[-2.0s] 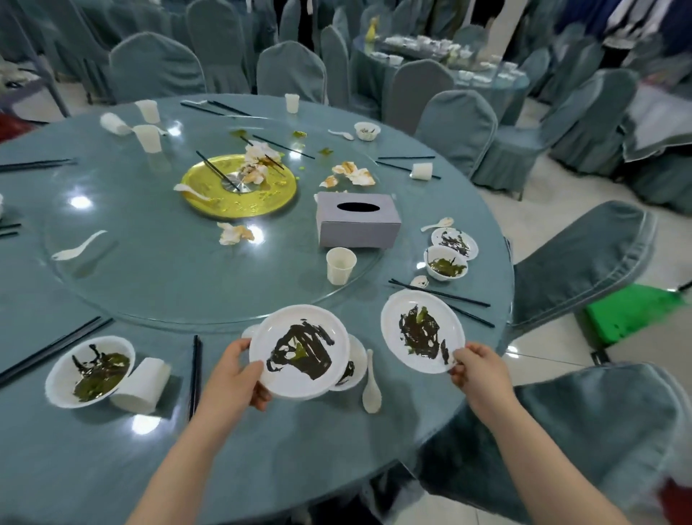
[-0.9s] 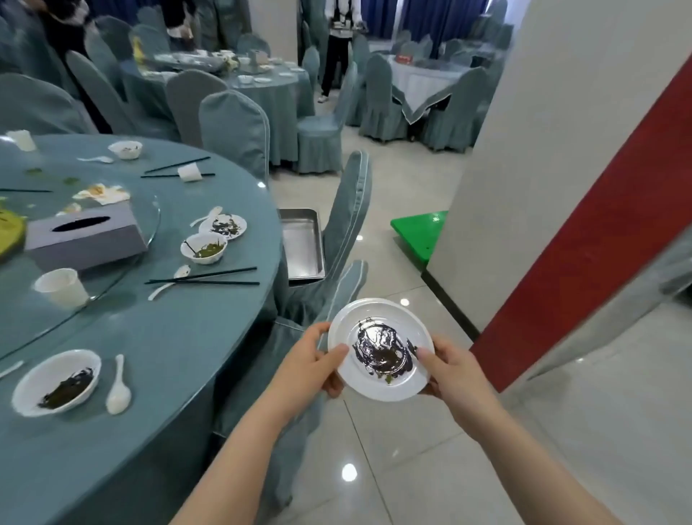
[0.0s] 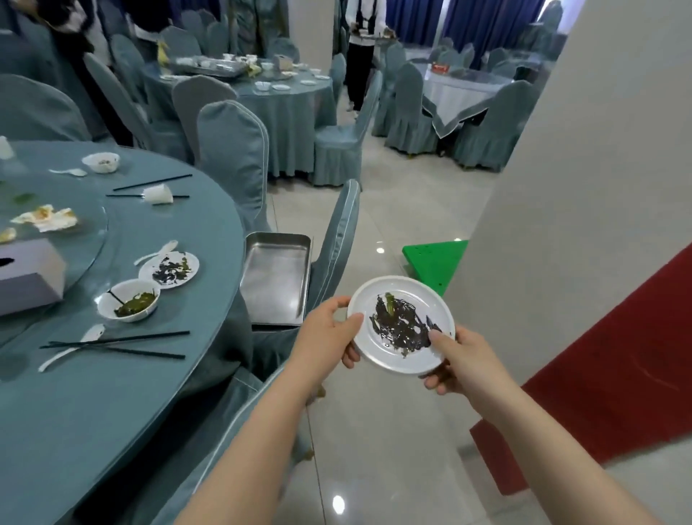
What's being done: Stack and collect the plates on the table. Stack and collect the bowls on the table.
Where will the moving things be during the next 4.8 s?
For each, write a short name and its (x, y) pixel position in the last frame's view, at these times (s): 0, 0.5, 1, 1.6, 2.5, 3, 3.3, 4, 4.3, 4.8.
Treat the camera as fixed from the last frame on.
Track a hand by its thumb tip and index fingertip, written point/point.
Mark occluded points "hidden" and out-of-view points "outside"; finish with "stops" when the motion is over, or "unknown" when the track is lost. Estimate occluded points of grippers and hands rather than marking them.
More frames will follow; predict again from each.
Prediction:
white plate with dark sauce and green scrap: (401, 324) (317, 246) (232, 239) (182, 252) (165, 270) (167, 267) (167, 267) (167, 267) (167, 267) hidden
white bowl with green and dark sauce: (129, 301) (129, 301) (129, 301) (129, 301) (127, 304) (133, 305) (93, 333) outside outside hidden
left hand: (358, 315)/(360, 301) (289, 249)/(283, 241) (198, 252)/(199, 244) (113, 286)/(115, 274) (137, 314)/(127, 319) (139, 322)/(123, 317) (100, 358)/(77, 354) outside unknown
right hand: (429, 335)/(421, 342) (339, 241)/(333, 243) (255, 228)/(249, 231) (200, 242)/(200, 245) (191, 251)/(189, 259) (178, 257)/(167, 261) (140, 278)/(130, 288) outside outside outside

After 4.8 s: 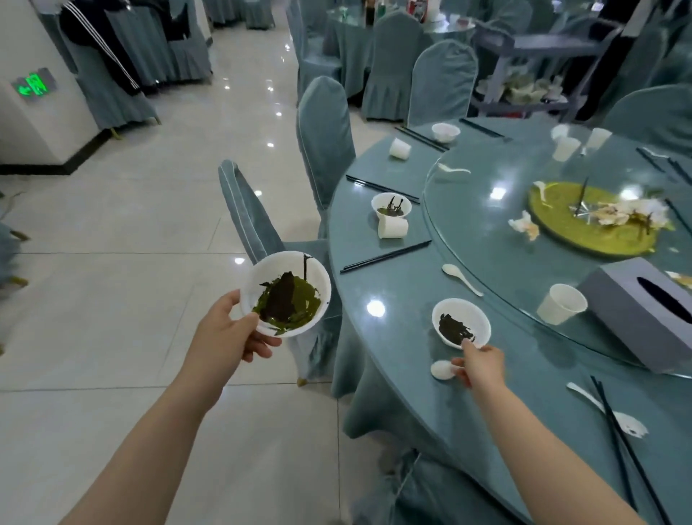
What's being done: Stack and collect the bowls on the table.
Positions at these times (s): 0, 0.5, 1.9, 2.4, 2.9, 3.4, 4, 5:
white bowl with green and dark sauce: (285, 293) (283, 241) hidden hidden hidden hidden hidden hidden
white bowl with dark sauce: (461, 324) (412, 285) (190, 140) (222, 113) (282, 120) (306, 134) (283, 118) hidden
white bowl with green sauce: (391, 206) (391, 206) (391, 206) (391, 206) (391, 206) (391, 205) (310, 109) (255, 78)
left hand: (253, 312)/(258, 291) (260, 249)/(267, 236) (161, 125)/(169, 123) (201, 108)/(206, 97) (264, 111)/(271, 104) (291, 125)/(299, 119) (267, 110)/(275, 107) (239, 63)/(245, 63)
right hand: (465, 344)/(469, 350) (422, 308)/(421, 295) (201, 129)/(206, 145) (256, 123)/(249, 129) (337, 183)/(335, 189) (376, 212)/(369, 205) (302, 115)/(293, 113) (261, 78)/(262, 79)

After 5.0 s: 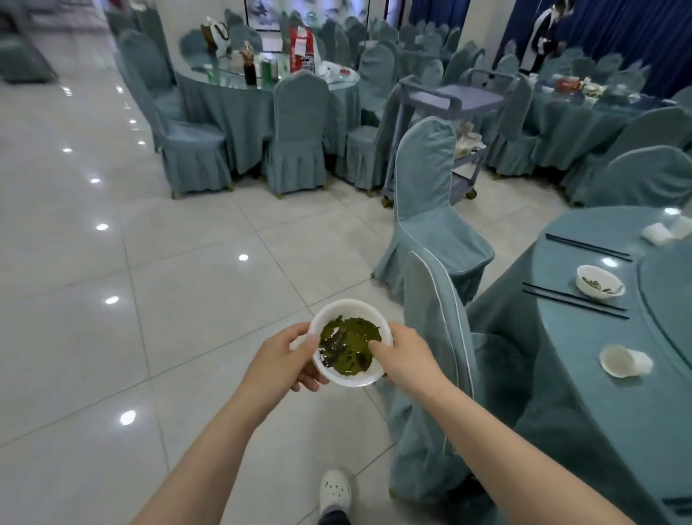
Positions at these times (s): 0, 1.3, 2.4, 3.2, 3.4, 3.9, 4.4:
white bowl with green sauce: (350, 342) (429, 184) (513, 182) (579, 212) (582, 215) (560, 198) hidden
white bowl with green sauce and stained rim: (599, 283) (599, 283) (599, 283) (598, 279) (611, 257) (575, 196) (565, 194)
left hand: (315, 335)/(328, 329) (412, 169)/(420, 164) (501, 165)/(510, 164) (570, 193)/(579, 193) (574, 196)/(583, 197) (560, 183)/(571, 183) (565, 174)/(572, 177)
right hand: (372, 341)/(367, 336) (477, 230)/(470, 230) (517, 221)/(516, 220) (589, 279)/(596, 279) (605, 260)/(616, 255) (585, 196)/(587, 192) (569, 195)/(566, 193)

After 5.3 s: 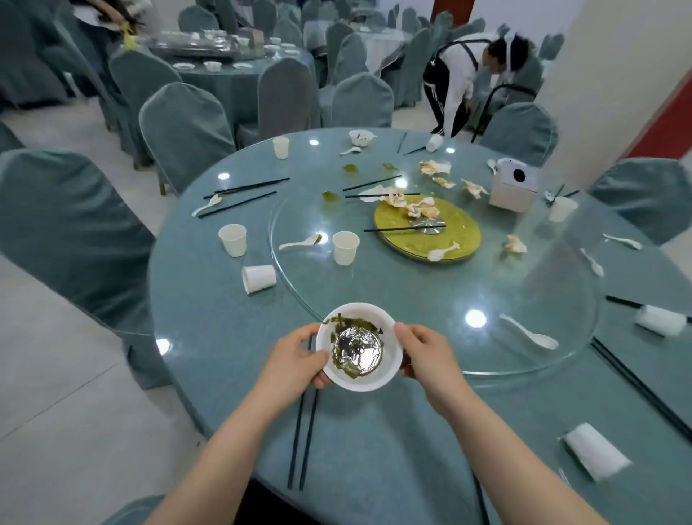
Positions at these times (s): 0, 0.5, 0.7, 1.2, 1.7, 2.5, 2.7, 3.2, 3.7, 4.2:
white bowl with green sauce and stained rim: (359, 346) (283, 270) (272, 244) (246, 221) (76, 176) outside outside outside (99, 50) (189, 43)
left hand: (326, 354)/(333, 330) (255, 264)/(265, 253) (245, 239)/(257, 229) (220, 221)/(229, 205) (44, 178)/(47, 161) outside outside outside (85, 46)/(93, 43) (183, 43)/(188, 39)
right hand: (395, 326)/(389, 346) (311, 260)/(304, 272) (298, 235)/(290, 244) (270, 213)/(265, 218) (106, 161)/(101, 169) outside outside (21, 62)/(9, 69) (118, 49)/(113, 53) (193, 42)/(193, 46)

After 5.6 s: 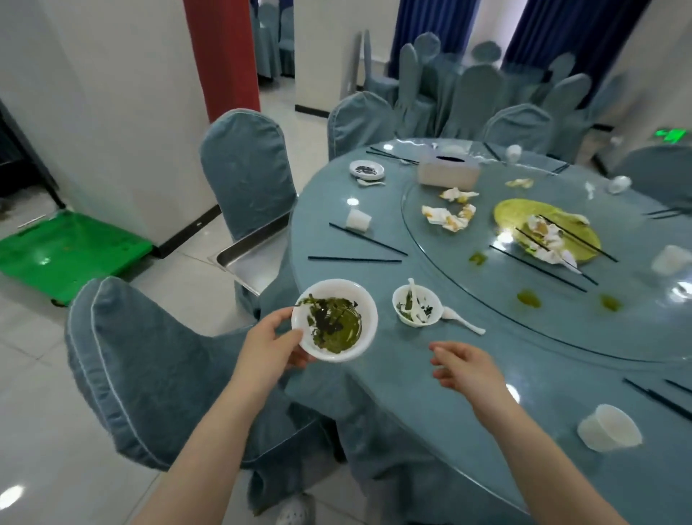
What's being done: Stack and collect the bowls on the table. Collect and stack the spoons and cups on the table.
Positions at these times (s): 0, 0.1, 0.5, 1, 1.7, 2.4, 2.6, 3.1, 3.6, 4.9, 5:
white bowl with green sauce and stained rim: (334, 319) (331, 305) (339, 273) (343, 271) (353, 275) (404, 281) (411, 288) stops
sauce-stained white spoon: (416, 304) (416, 304) (416, 304) (416, 304) (412, 293) (473, 298) (464, 312) (446, 314) (458, 299) (474, 300) (482, 301)
white ceramic spoon: (460, 319) (460, 319) (460, 319) (460, 319) (460, 319) (460, 319) (460, 319) (445, 314) hidden hidden hidden
white cup: (358, 221) (358, 221) (358, 221) (358, 221) (358, 221) (358, 221) (358, 221) (358, 221) (358, 221) (382, 225) (397, 225)
left hand: (299, 330)/(307, 310) (300, 311)/(307, 292) (312, 275)/(317, 262) (323, 274)/(324, 262) (331, 281)/(336, 267) (383, 282)/(387, 272) (393, 286)/(393, 278) (378, 291)/(376, 283) (355, 268)/(360, 262) (380, 225)/(376, 230) (392, 225)/(390, 228)
right hand: (437, 351)/(428, 348) (439, 344)/(433, 338) (432, 323)/(448, 315) (418, 289)/(420, 284) (413, 297)/(413, 301) (483, 298)/(480, 297) (476, 319)/(464, 307) (461, 320)/(451, 309) (468, 302)/(461, 302) (478, 313)/(469, 304) (485, 314)/(476, 306)

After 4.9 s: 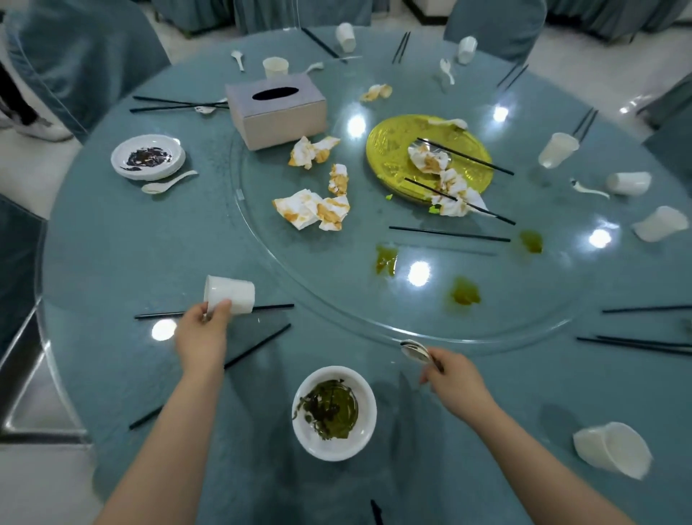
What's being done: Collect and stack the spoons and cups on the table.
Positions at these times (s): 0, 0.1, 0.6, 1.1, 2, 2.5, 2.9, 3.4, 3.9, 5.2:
sauce-stained white spoon: (418, 352) (431, 354) (508, 403) (676, 449) outside outside outside outside outside outside
white cup: (229, 294) (255, 297) (356, 335) (532, 383) (682, 486) outside outside outside hidden outside
white cup: (612, 449) (612, 449) (612, 449) (612, 449) (632, 487) outside outside outside outside outside
left hand: (225, 300)/(224, 307) (247, 300)/(246, 312) (357, 341)/(336, 315) (541, 408)/(512, 349) (682, 517)/(662, 455) outside outside outside unknown
right hand: (431, 370)/(419, 374) (443, 373)/(432, 378) (518, 422)/(510, 430) (677, 469)/(677, 485) outside outside outside outside outside outside

